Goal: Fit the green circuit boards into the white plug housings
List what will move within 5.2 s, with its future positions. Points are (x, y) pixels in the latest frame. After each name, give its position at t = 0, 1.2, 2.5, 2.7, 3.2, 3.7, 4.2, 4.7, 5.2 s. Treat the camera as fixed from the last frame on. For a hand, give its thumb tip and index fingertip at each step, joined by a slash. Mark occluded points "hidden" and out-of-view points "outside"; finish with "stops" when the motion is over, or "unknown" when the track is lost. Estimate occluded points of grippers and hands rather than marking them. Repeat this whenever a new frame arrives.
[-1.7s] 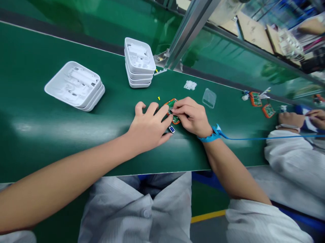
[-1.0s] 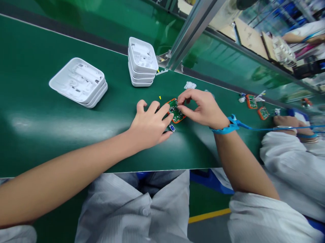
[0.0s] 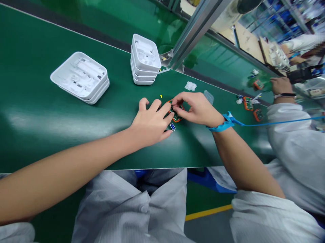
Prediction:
left hand: (169, 128)/(174, 116) (170, 127)/(174, 116) (167, 121)/(171, 110) stops
right hand: (175, 109)/(173, 107) (175, 112)/(175, 113) (179, 115)/(173, 118) (179, 116)/(174, 117) (180, 114)/(174, 115) (179, 117)/(172, 117) (178, 118)/(170, 119) (196, 84)/(195, 84) (199, 84)/(197, 86)

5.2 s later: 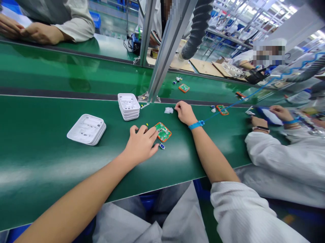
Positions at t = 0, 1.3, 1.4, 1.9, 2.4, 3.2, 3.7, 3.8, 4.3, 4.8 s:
green circuit board in orange frame: (162, 132) (157, 134) (157, 134) (157, 135) (157, 135) (158, 134) (160, 135) (160, 134) (180, 153) (180, 153)
small blue and white component: (162, 146) (162, 146) (162, 146) (162, 146) (162, 146) (162, 146) (162, 146) (162, 146) (156, 141) (157, 140)
left hand: (157, 142)/(157, 133) (157, 142)/(158, 135) (157, 142)/(159, 135) (156, 141)/(157, 136) (156, 141)/(157, 135) (156, 140)/(157, 134) (157, 140)/(158, 134) (156, 139)/(157, 132) (158, 144)/(154, 138) (158, 140)/(158, 140)
right hand: (176, 108)/(176, 110) (160, 130)/(160, 132) (160, 131)/(160, 132) (159, 133)/(161, 136) (164, 138)/(156, 136) (167, 138)/(158, 136) (165, 139)/(156, 137) (165, 137)/(157, 132) (166, 130)/(165, 126) (163, 128)/(163, 119)

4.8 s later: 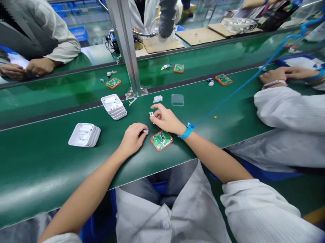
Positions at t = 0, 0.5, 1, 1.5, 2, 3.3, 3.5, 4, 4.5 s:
small blue and white component: (146, 132) (138, 128) (144, 126) (142, 125) (141, 123) (141, 128) (143, 129) (146, 131) hidden
white plug insert with yellow tip: (152, 115) (148, 115) (151, 122) (155, 131) (149, 125) hidden hidden (152, 125) (149, 128)
white plug housing: (112, 103) (112, 103) (112, 103) (112, 103) (112, 103) (112, 103) (112, 103) (114, 104) (141, 123)
left hand: (147, 132)/(148, 132) (145, 127)/(142, 126) (145, 130)/(143, 127) (144, 130)/(142, 130) (144, 126)/(147, 124) (145, 125)/(144, 131) (146, 127)/(145, 132) (116, 112)/(114, 90) (144, 111)/(137, 118)
right hand: (150, 119)/(149, 111) (148, 117)/(145, 108) (146, 124)/(150, 118) (169, 135)/(152, 133) (145, 120)/(143, 119) (143, 126)/(141, 130) (143, 125)/(140, 129) (154, 126)/(152, 121) (155, 121)/(146, 120)

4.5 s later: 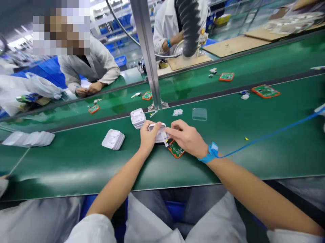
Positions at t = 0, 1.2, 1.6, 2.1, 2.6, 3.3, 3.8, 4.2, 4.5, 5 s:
green circuit board in orange frame: (176, 148) (176, 148) (176, 148) (176, 148) (176, 148) (176, 148) (176, 148) (179, 137) (180, 130) (185, 130)
white plug insert with yellow tip: (166, 138) hidden hidden hidden hidden hidden (168, 128) (169, 130) (170, 131) (173, 131)
white plug housing: (159, 133) (169, 133) (168, 132) (167, 132) (169, 132) (169, 133) (167, 129) (169, 132) (170, 132) (173, 132)
left hand: (162, 122)/(156, 128) (176, 144)/(170, 124) (176, 142)/(169, 125) (177, 144)/(171, 124) (176, 142)/(171, 125) (176, 143)/(171, 125) (173, 140)/(166, 122) (173, 143)/(170, 122) (172, 143)/(172, 123) (172, 141)/(173, 124)
right hand: (172, 132)/(164, 131) (169, 131)/(169, 133) (168, 131)/(170, 134) (170, 131)/(172, 137) (169, 130)/(173, 134) (169, 132)/(168, 135) (174, 130)/(174, 131) (174, 130)/(175, 129) (173, 136)/(169, 123) (178, 145)/(172, 123)

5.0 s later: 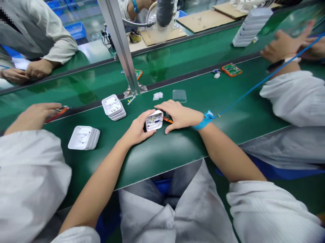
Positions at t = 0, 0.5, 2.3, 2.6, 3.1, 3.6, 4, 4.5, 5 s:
green circuit board in orange frame: (167, 117) (144, 116) (95, 87) (95, 87) (95, 87) (95, 87) (95, 87) hidden hidden
small blue and white component: (157, 122) (151, 116) hidden hidden hidden hidden hidden hidden hidden
white plug insert with yellow tip: (154, 119) (147, 113) hidden hidden hidden hidden hidden hidden hidden
white plug housing: (154, 121) (132, 119) (96, 77) (96, 77) (96, 77) (96, 77) (96, 77) hidden hidden
green circuit board in orange frame: (138, 74) (138, 74) (154, 62) (142, 106) (150, 131) (152, 139) stops
small blue and white component: hidden hidden hidden (128, 113) (142, 124) (145, 120) (148, 117) (148, 120) (148, 123)
white plug insert with yellow tip: hidden hidden (147, 64) (146, 79) (143, 109) (153, 110) (155, 110) (155, 115) (156, 118)
left hand: (154, 130)/(154, 111) (155, 131)/(138, 100) (140, 117)/(141, 111) (126, 110)/(138, 107) (150, 128)/(155, 118) (150, 122)/(141, 116) (151, 122)/(150, 116) (150, 121)/(145, 121) (148, 125)/(144, 121)
right hand: (161, 133)/(153, 110) (151, 129)/(142, 105) (149, 66)/(151, 57) (142, 115)/(142, 84) (146, 130)/(149, 105) (152, 109)/(153, 105) (149, 111)/(151, 109) (149, 115)/(150, 118) (147, 121)/(145, 124)

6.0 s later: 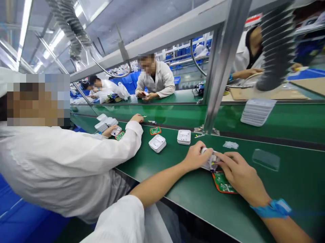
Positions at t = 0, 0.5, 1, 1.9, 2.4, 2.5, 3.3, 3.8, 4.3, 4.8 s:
white plug housing: (208, 159) (215, 164) (216, 162) (213, 163) (211, 162) (211, 162) (211, 161) (213, 161) (212, 159) (224, 161)
white plug insert with yellow tip: (214, 161) (219, 164) (218, 158) hidden hidden hidden hidden (214, 159) (213, 158) (225, 158)
left hand: (213, 149)/(204, 152) (217, 158)/(212, 157) (221, 163)/(220, 150) (218, 179)/(212, 154) (217, 177)/(212, 155) (217, 178)/(213, 155) (218, 177)/(212, 154) (217, 176)/(212, 150) (217, 176)/(212, 150) (219, 176)/(220, 149)
right hand: (220, 162)/(213, 155) (220, 159)/(220, 164) (222, 160)/(221, 162) (216, 161)/(216, 165) (214, 164)/(216, 167) (214, 163)/(216, 167) (215, 163)/(218, 166) (218, 164)/(219, 163) (217, 162)/(219, 163) (223, 163)/(224, 150)

